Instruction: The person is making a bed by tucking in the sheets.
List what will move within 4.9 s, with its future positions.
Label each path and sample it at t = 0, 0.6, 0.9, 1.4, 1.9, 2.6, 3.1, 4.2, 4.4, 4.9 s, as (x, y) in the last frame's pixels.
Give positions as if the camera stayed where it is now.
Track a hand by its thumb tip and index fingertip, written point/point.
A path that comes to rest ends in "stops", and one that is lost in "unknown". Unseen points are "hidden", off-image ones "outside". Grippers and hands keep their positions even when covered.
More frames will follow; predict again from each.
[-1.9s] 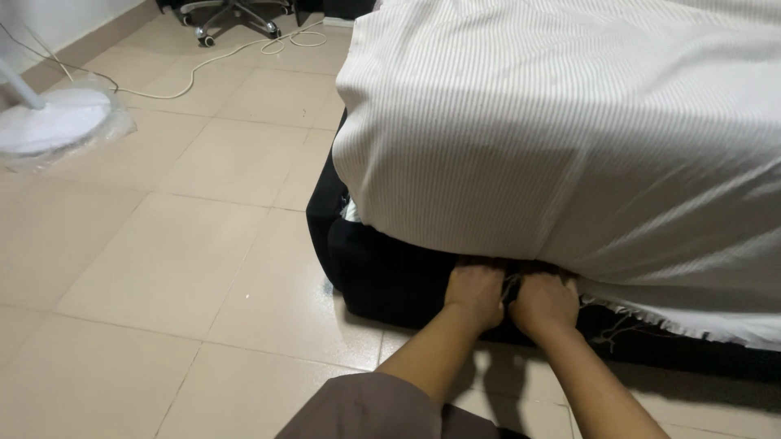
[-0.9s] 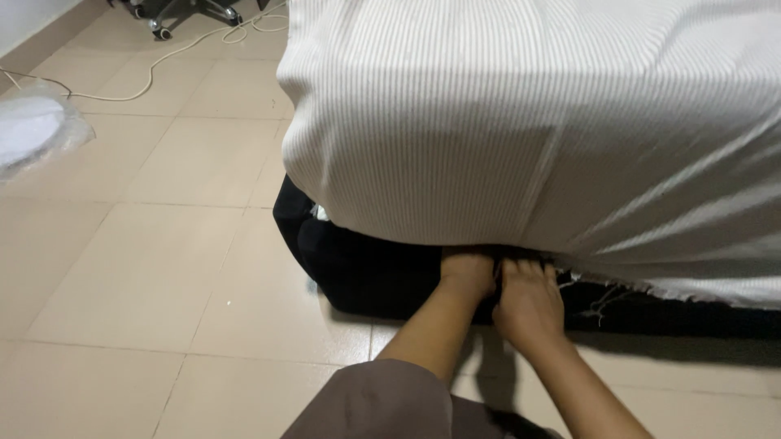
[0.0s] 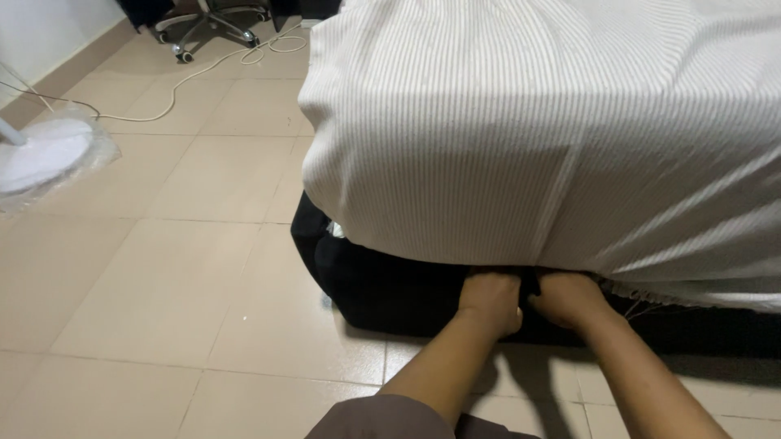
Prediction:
cream striped bed sheet: (555, 137) (553, 140) (546, 136) (546, 140) (575, 133) (590, 125) (591, 123) (596, 118) (603, 121) (623, 121)
left hand: (509, 308)/(509, 292) (517, 300)/(514, 291) (508, 312)/(508, 295) (531, 311)/(526, 295) (633, 332)/(620, 284) (629, 331)/(627, 311) (625, 330)/(617, 308) (620, 325)/(615, 306) (643, 353)/(636, 291) (708, 356)/(723, 289)
right hand: (534, 300)/(537, 271) (551, 319)/(544, 281) (541, 304)/(541, 281) (569, 298)/(563, 276) (637, 314)/(637, 282) (651, 295)/(660, 303) (625, 289)/(630, 258) (686, 333)/(676, 282) (698, 333)/(692, 288) (770, 329)/(775, 295)

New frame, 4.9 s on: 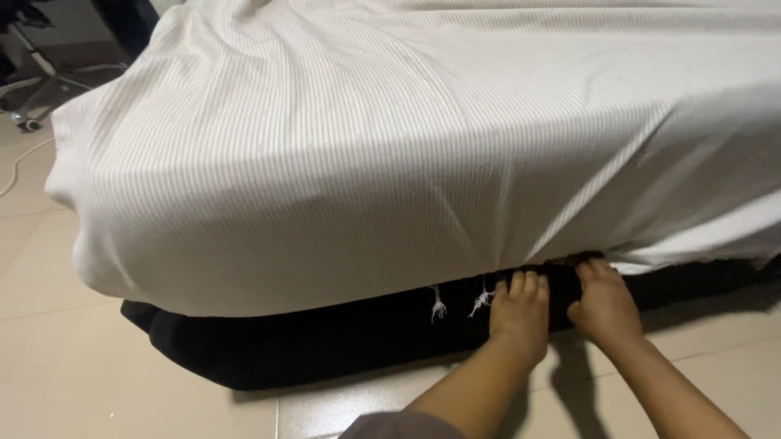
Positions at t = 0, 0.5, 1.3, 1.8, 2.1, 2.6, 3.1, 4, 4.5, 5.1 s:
cream striped bed sheet: (427, 140) (421, 131) (418, 138) (391, 144) (405, 145) (411, 142) (405, 145) (459, 145) (495, 167) (495, 167)
left hand: (538, 335)/(540, 273) (542, 325)/(545, 270) (552, 338)/(573, 305) (428, 346)/(447, 323) (414, 340)/(428, 311) (434, 348)/(453, 312) (406, 357)/(428, 328) (459, 376)/(483, 346) (480, 406)/(507, 379) outside/(523, 431)
right hand: (583, 299)/(583, 269) (609, 271)/(609, 275) (595, 264)/(593, 252) (542, 329)/(537, 278) (455, 344)/(439, 296) (501, 326)/(492, 286) (512, 313)/(504, 294) (522, 319)/(515, 281) (541, 327)/(513, 287) (613, 401)/(591, 350)

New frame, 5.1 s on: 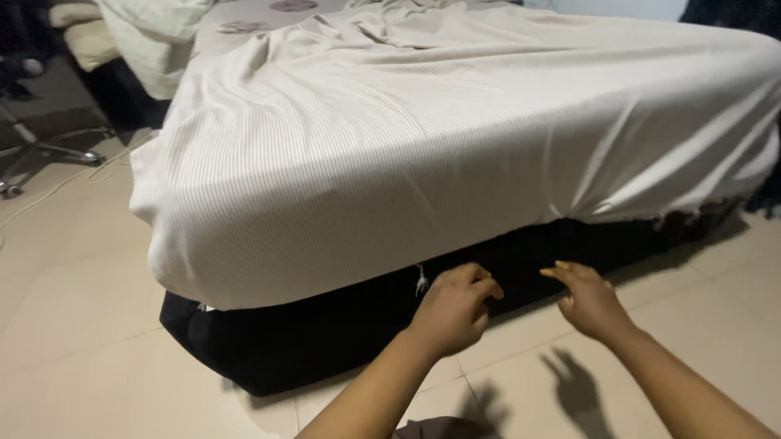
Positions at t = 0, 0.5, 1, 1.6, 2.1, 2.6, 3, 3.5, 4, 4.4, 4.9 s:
cream striped bed sheet: (445, 134) (445, 134) (535, 104) (538, 82) outside outside (533, 3) (565, 24) (555, 24) (544, 19) (543, 16)
left hand: (479, 311)/(496, 297) (550, 286)/(569, 264) (631, 228)/(637, 194) (607, 219)/(605, 196) (675, 63)/(678, 65) (654, 39)/(620, 27) (634, 25)/(615, 12) (635, 19)/(622, 8) (627, 13)/(613, 1) stops
right hand: (568, 302)/(547, 269) (614, 264)/(610, 232) (642, 192)/(687, 167) (635, 182)/(669, 156) (684, 56)/(690, 30) (620, 39)/(638, 23) (619, 30)/(624, 15) (626, 21)/(619, 9) (616, 17)/(609, 2) (609, 9)/outside (611, 7)/outside

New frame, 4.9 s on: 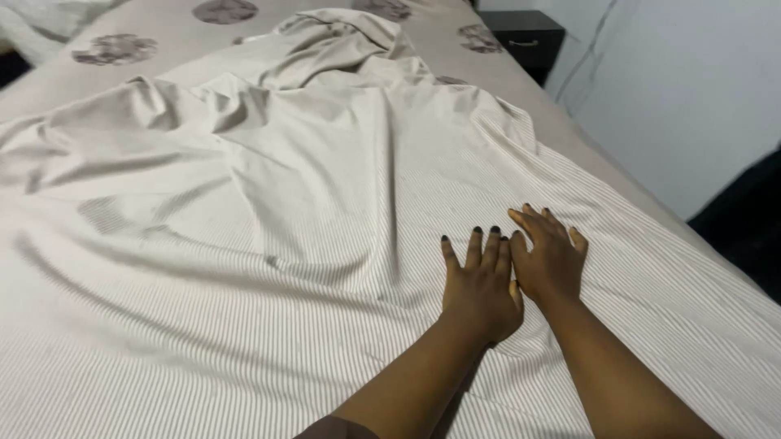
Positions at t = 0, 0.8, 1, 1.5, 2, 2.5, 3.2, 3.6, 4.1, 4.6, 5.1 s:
cream striped bed sheet: (360, 244) (349, 287) (354, 299) (358, 370) outside outside outside (245, 422) (271, 397) outside outside
left hand: (514, 283)/(501, 237) (545, 296)/(522, 250) (550, 304)/(525, 257) (593, 421)/(555, 348) outside outside outside outside outside outside outside
right hand: (515, 237)/(512, 213) (529, 247)/(525, 216) (526, 259)/(525, 222) (556, 359)/(548, 305) outside outside outside outside outside outside outside

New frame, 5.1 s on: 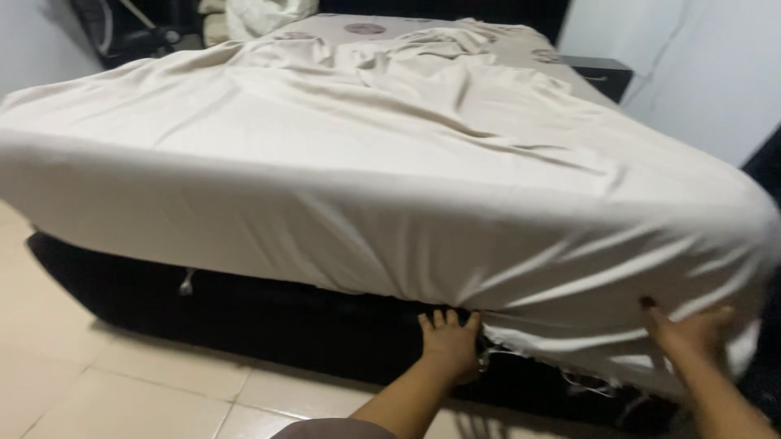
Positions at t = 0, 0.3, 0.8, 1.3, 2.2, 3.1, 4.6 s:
cream striped bed sheet: (415, 183) (415, 171) (435, 183) (371, 176) (318, 155) (344, 170) (414, 177)
left hand: (479, 365)/(473, 310) (480, 362)/(482, 312) (475, 350)/(492, 314) (427, 336)/(437, 305) (311, 267)/(311, 249) (366, 156)/(363, 152) (457, 333)/(475, 300)
right hand: (654, 308)/(724, 309) (678, 320)/(688, 328) (677, 319)/(706, 325) (440, 325)/(438, 299) (423, 313)/(435, 302) (458, 162)/(468, 161) (498, 328)/(512, 304)

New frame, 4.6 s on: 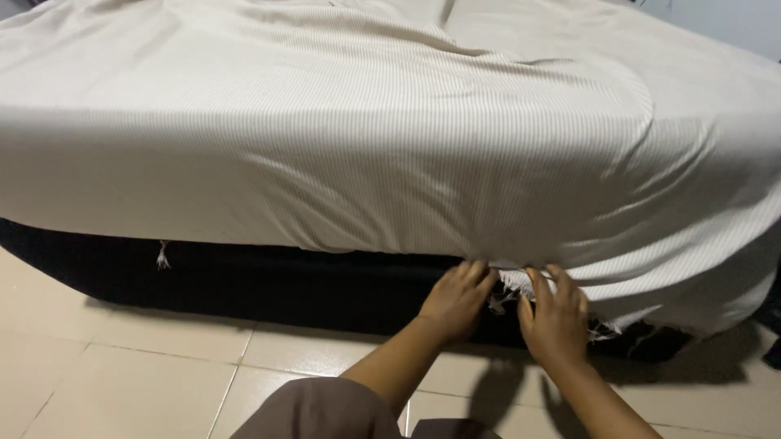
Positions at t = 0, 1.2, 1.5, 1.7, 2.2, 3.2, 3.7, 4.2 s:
cream striped bed sheet: (409, 134) (442, 131) (432, 132) (426, 135) (431, 130) (421, 137) (427, 139) (428, 139)
left hand: (476, 308)/(493, 270) (531, 281)/(517, 257) (475, 287)/(466, 263) (491, 290)/(487, 256) (504, 284)/(503, 258) (507, 304)/(504, 265) (513, 304)/(512, 274) (544, 308)/(537, 266)
right hand: (522, 298)/(535, 269) (558, 307)/(543, 253) (540, 286)/(543, 274) (537, 282)/(538, 266) (549, 293)/(530, 256) (525, 279)/(523, 257) (534, 326)/(526, 277) (627, 311)/(598, 318)

